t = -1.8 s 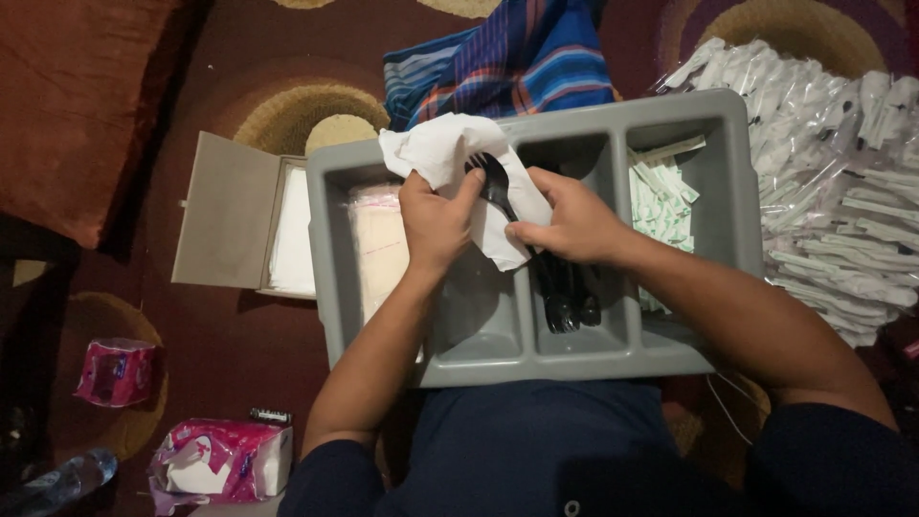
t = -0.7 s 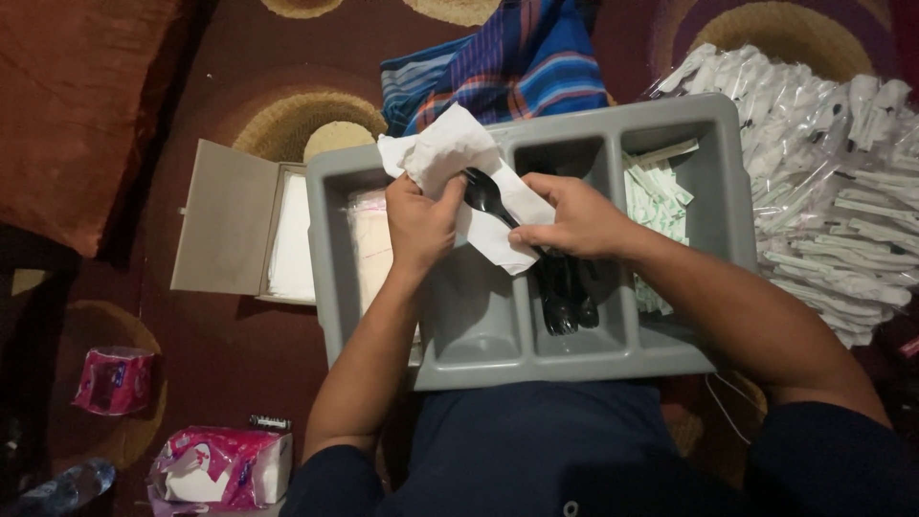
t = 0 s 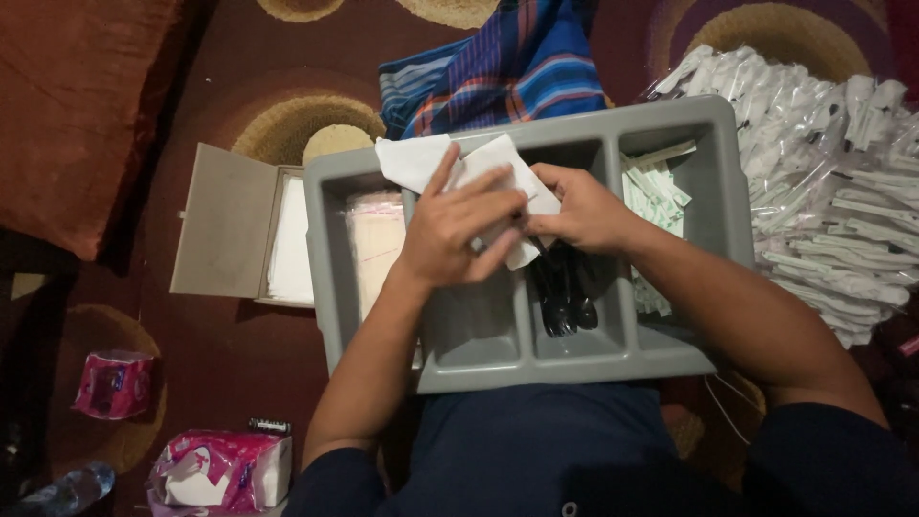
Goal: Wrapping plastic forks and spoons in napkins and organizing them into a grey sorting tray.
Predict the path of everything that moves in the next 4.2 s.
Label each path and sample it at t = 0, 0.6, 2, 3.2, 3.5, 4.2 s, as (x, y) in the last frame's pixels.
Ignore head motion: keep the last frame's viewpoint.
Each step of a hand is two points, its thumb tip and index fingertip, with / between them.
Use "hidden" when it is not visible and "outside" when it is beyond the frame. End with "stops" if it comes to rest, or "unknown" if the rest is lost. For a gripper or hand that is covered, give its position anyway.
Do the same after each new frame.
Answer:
white paper napkin: (503, 180) (493, 192) (505, 222) stops
black plastic fork and spoon: (517, 220) (509, 215) (519, 240) stops
left hand: (515, 228)/(522, 201) (478, 183)/(465, 155) (501, 204)/(493, 181) (496, 207)/(487, 182) (501, 208)/(494, 182) (503, 212)/(493, 189)
right hand: (517, 229)/(512, 199) (513, 235)/(510, 206) (526, 201)/(523, 183) (542, 210)/(525, 167) (521, 210)/(517, 170) (526, 200)/(527, 183)

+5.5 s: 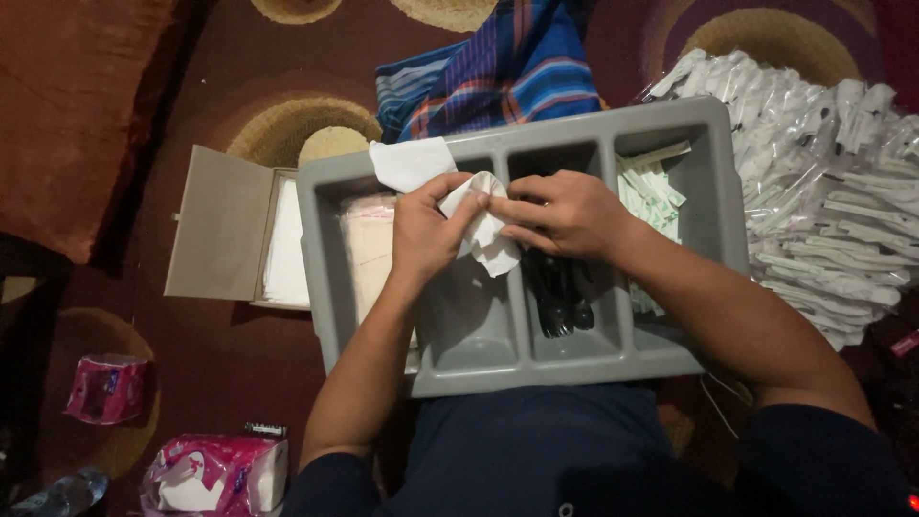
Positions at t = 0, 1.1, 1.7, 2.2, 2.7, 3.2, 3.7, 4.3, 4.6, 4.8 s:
white paper napkin: (485, 227) (516, 218) (524, 213) (520, 219) (499, 210) (461, 184) (463, 189) (467, 198) stops
left hand: (486, 196)/(479, 181) (511, 203)/(506, 195) (512, 205)/(518, 194) (514, 207)/(504, 189) (497, 198)/(490, 182) (450, 170)/(434, 158) (449, 172)/(433, 161) stops
right hand: (505, 224)/(490, 201) (533, 193)/(535, 179) (528, 198)/(529, 183) (524, 211)/(523, 191) (518, 224)/(514, 187) (529, 200)/(528, 194) (523, 204)/(519, 166) (525, 210)/(531, 220) (513, 232)/(519, 239) (508, 241)/(515, 240)

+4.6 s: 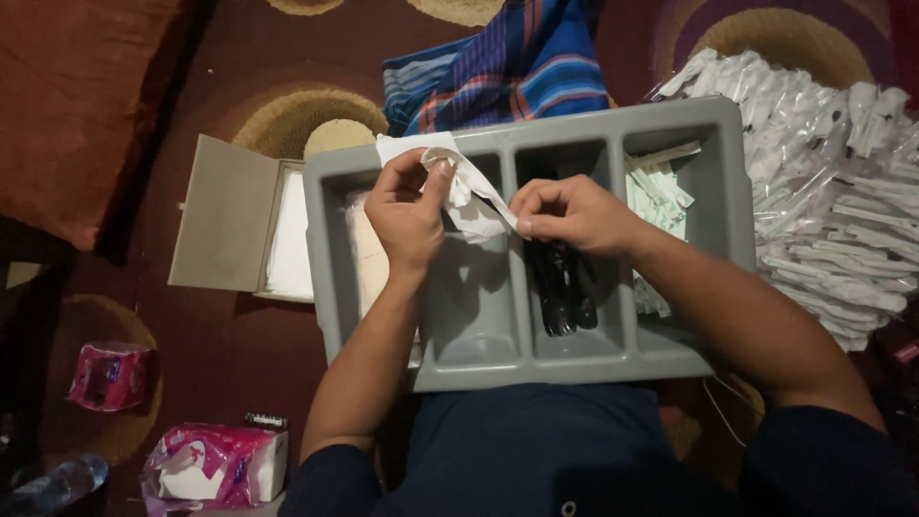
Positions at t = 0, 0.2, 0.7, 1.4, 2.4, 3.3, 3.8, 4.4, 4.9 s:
white paper napkin: (471, 194) (471, 198) (474, 203) (486, 207) (530, 131) (532, 123) (522, 135) (544, 119) (553, 115)
black plastic fork and spoon: (488, 204) (488, 207) (488, 211) (493, 213) (534, 153) hidden hidden hidden hidden
left hand: (449, 165)/(433, 154) (453, 167)/(436, 156) (462, 170)/(445, 156) (475, 175)/(462, 157) (510, 196)/(502, 180) (526, 200)/(531, 188) (533, 204)/(528, 203) (534, 202)/(542, 186) (541, 205)/(537, 190)
right hand: (521, 229)/(527, 236) (516, 238)/(522, 237) (513, 246)/(507, 192) (517, 252)/(488, 184) (532, 196)/(543, 108) (533, 195)/(543, 110) (539, 208)/(533, 125) (547, 184)/(554, 109) (548, 173)/(568, 103)

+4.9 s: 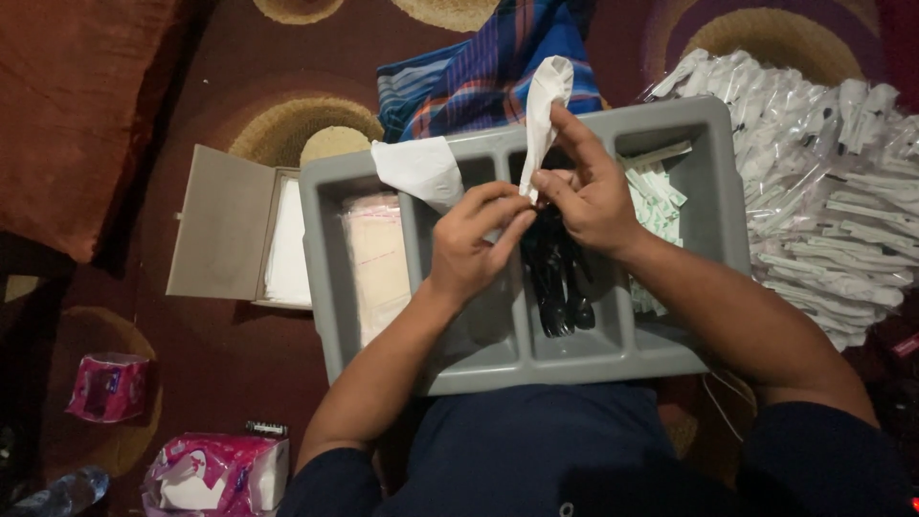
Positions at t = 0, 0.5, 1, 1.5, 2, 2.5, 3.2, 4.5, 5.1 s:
white paper napkin: (543, 119) (531, 125) (522, 134) (529, 129) (533, 127) (538, 125) (535, 126) (591, 79) (600, 70)
left hand: (532, 209)/(528, 195) (525, 203)/(510, 185) (504, 198)/(501, 188) (508, 195)/(506, 182) (515, 200)/(508, 191) (524, 203)/(517, 196) (523, 204)/(507, 200) (382, 176)/(375, 176) (378, 234)/(378, 246)
right hand: (540, 176)/(558, 107) (530, 190)/(548, 118) (525, 197)/(533, 125) (527, 198)/(540, 122) (521, 198)/(545, 121) (525, 191)/(551, 118) (521, 194)/(548, 118) (587, 127)/(613, 61) (585, 130)/(614, 58)

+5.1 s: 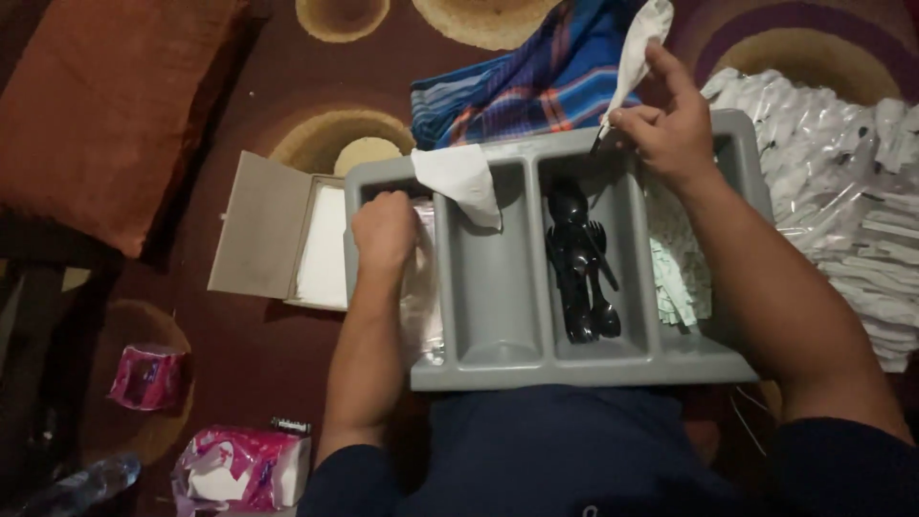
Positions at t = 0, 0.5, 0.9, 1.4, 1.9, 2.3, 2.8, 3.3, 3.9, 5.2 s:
white paper napkin: (636, 57) (630, 36) (647, 37) (652, 46) (638, 50) (560, 126) (548, 145) (621, 60) (638, 53) (538, 182)
clear plastic sleeve: (419, 280) (404, 251) (413, 228) (412, 204) (459, 177) (518, 187) (567, 236) (576, 221) (588, 215) (470, 109)
left hand: (405, 216)/(405, 228) (381, 223)/(390, 210) (370, 201)/(380, 190) (374, 167)/(375, 150) (451, 130)/(443, 117) (513, 148)/(511, 140) (536, 161)/(541, 158) (555, 199)/(551, 162) (571, 226)/(578, 206) (494, 147)/(479, 129)
right hand: (618, 119)/(652, 45) (615, 102)/(642, 27) (628, 102)/(663, 25) (631, 108)/(665, 35) (622, 121)/(652, 39) (568, 200)/(577, 111) (562, 213)/(562, 137) (602, 145)/(635, 56) (609, 129)/(655, 42) (578, 225)/(541, 175)

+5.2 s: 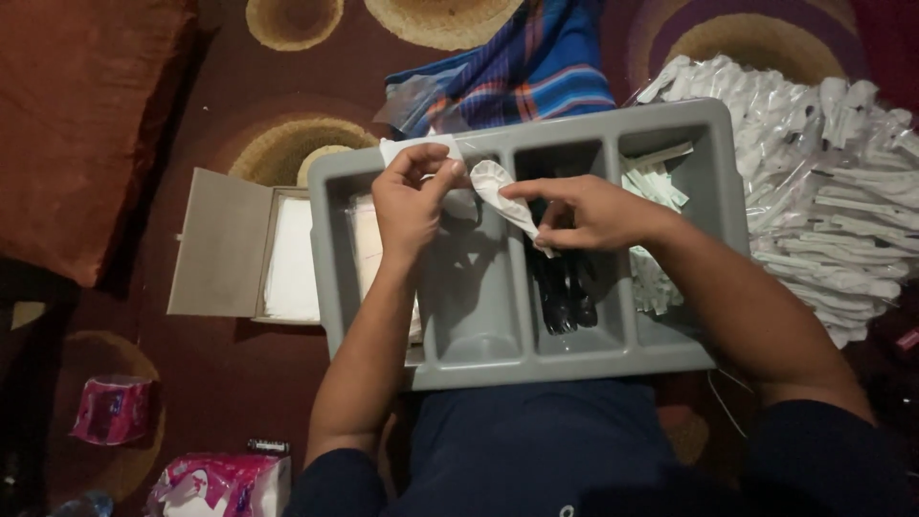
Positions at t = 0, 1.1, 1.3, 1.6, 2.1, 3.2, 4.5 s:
white paper napkin: (504, 198) (502, 183) (503, 180) (504, 176) (497, 178) (455, 156) (435, 152)
clear plastic sleeve: (428, 132) (444, 155) (454, 150) (462, 143) (452, 122) (391, 116) (367, 131)
left hand: (457, 166)/(441, 149) (486, 186)/(472, 159) (496, 190)/(481, 161) (507, 197)/(495, 172) (514, 198)/(501, 189) (465, 170)/(459, 162) (457, 156)/(444, 167)
right hand: (547, 238)/(507, 191) (545, 222)/(532, 160) (543, 226)/(529, 145) (540, 222)/(531, 136) (536, 223)/(528, 139) (663, 192)/(665, 188) (543, 196)/(546, 191)

